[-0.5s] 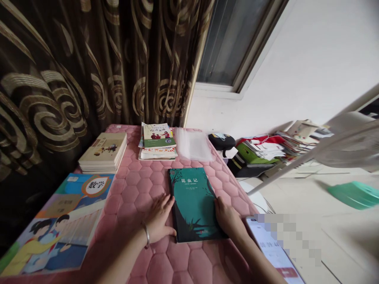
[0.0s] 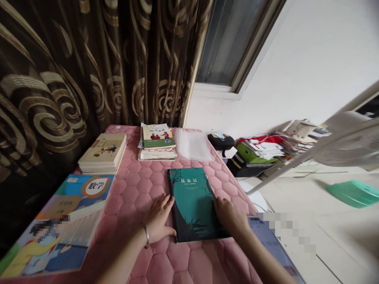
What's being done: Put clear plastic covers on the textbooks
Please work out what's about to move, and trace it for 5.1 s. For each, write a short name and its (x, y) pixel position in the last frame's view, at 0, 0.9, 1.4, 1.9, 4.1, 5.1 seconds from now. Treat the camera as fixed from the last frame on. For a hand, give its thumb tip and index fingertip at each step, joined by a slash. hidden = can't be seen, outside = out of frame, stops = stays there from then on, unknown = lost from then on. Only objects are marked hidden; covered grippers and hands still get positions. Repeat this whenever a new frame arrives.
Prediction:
teal green paperback book: (194, 203) (196, 203) (196, 202) hidden (162, 208) (165, 210)
clear plastic book cover: (166, 205) (166, 205) (166, 205) (163, 207) (162, 181) (161, 183)
left hand: (176, 234)/(175, 198) (180, 237)/(174, 199) (134, 209)/(129, 194) (124, 204)/(119, 202) (155, 151)/(155, 147) (130, 213)/(131, 200)
right hand: (216, 201)/(218, 204) (192, 196)/(188, 189) (209, 193)/(211, 190) unknown

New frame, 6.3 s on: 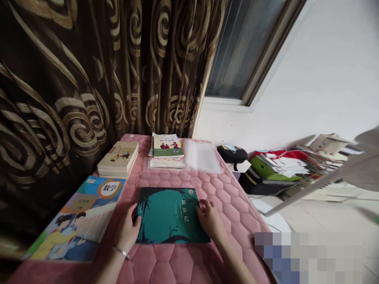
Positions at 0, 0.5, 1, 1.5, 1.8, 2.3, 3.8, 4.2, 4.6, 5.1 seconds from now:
teal green paperback book: (171, 215) (171, 214) (175, 221) (174, 222) (175, 221) (174, 222) (175, 218) (174, 218) (174, 219) (174, 215)
clear plastic book cover: (169, 188) (169, 187) (171, 191) (170, 191) (170, 191) (170, 191) (174, 180) stops
left hand: (137, 215)/(137, 204) (147, 222)/(151, 211) (149, 250)/(154, 219) (148, 256)/(153, 220) (149, 256)/(155, 223) (147, 242)/(150, 225) (151, 163)/(149, 163) (150, 166)/(143, 169) (148, 178)/(146, 173) (150, 186)/(147, 173)
right hand: (198, 206)/(197, 200) (199, 209)/(198, 205) (203, 217)/(200, 212) (199, 229)/(196, 216) (179, 263)/(172, 240) (181, 245)/(172, 236) (158, 206)/(151, 195) stops

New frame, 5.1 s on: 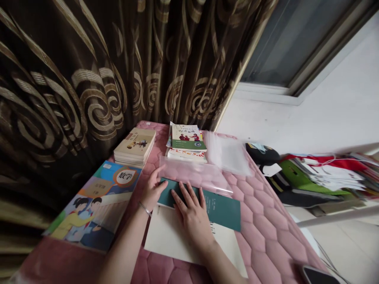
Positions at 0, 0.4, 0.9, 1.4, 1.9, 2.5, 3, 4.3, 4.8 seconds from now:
left hand: (170, 181)/(166, 166) (169, 180)/(166, 167) (165, 177)/(162, 165) stops
right hand: (177, 205)/(171, 191) (179, 203)/(171, 190) (211, 188)/(222, 175) (220, 189)/(225, 178) (222, 190)/(227, 185) (222, 189)/(228, 189) (223, 190)/(228, 188) (225, 189)/(228, 189) (225, 191)/(225, 191)

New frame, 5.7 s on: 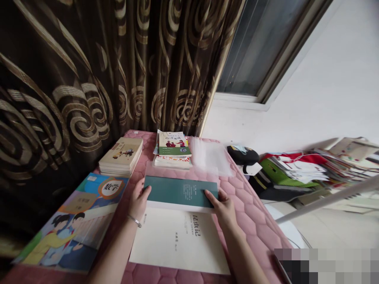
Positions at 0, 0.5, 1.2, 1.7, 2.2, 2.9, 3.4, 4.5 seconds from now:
teal green paperback book: (180, 220) (179, 218) (179, 217) (180, 217) (179, 215) (179, 215) (181, 213) (180, 212)
right hand: (206, 192)/(206, 191) (207, 191)/(207, 193) (208, 192)/(206, 193) (207, 190)/(206, 192) (207, 189)/(207, 190) (208, 192)/(205, 191) (210, 195)/(209, 194) (211, 195)/(210, 198)

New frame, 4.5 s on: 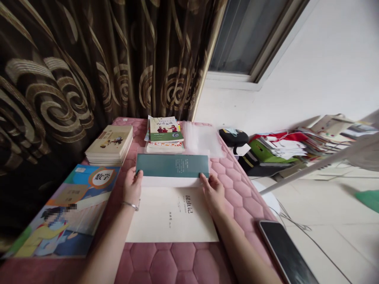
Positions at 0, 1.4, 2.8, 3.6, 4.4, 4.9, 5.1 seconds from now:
clear plastic book cover: (172, 165) (173, 164) (173, 162) (173, 161) (173, 161) (174, 157) (174, 154)
left hand: (144, 170)/(140, 168) (142, 171)/(140, 170) (143, 171)/(141, 173) (142, 170)/(141, 177) (143, 170)/(140, 177) (156, 195)/(156, 181) (178, 250)/(185, 226)
right hand: (202, 176)/(201, 179) (203, 175)/(201, 178) (203, 175)/(200, 179) (203, 177)/(201, 177) (203, 173)/(202, 172) (203, 169)/(202, 170) (201, 164)/(199, 163)

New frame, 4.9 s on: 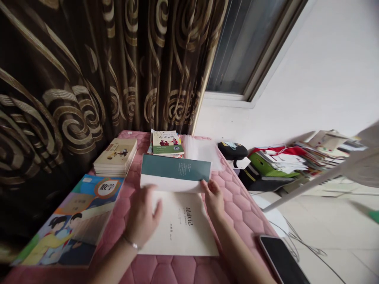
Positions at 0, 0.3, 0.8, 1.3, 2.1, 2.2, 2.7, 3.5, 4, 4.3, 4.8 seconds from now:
teal green paperback book: (175, 200) (174, 201) (174, 206) (173, 227) stops
clear plastic book cover: (176, 169) (175, 166) (175, 171) (171, 192) stops
left hand: (159, 204)/(159, 191) (179, 264)/(186, 238) (180, 268)/(184, 251) unknown
right hand: (202, 181)/(201, 182) (201, 176)/(199, 175) (197, 175)/(198, 180) (196, 190)/(195, 194) (174, 202)/(174, 190) (173, 204)/(174, 192) (181, 205)/(185, 191) (162, 189)/(166, 180) (184, 188)/(190, 178) (184, 189)/(191, 178) (156, 187)/(161, 178)

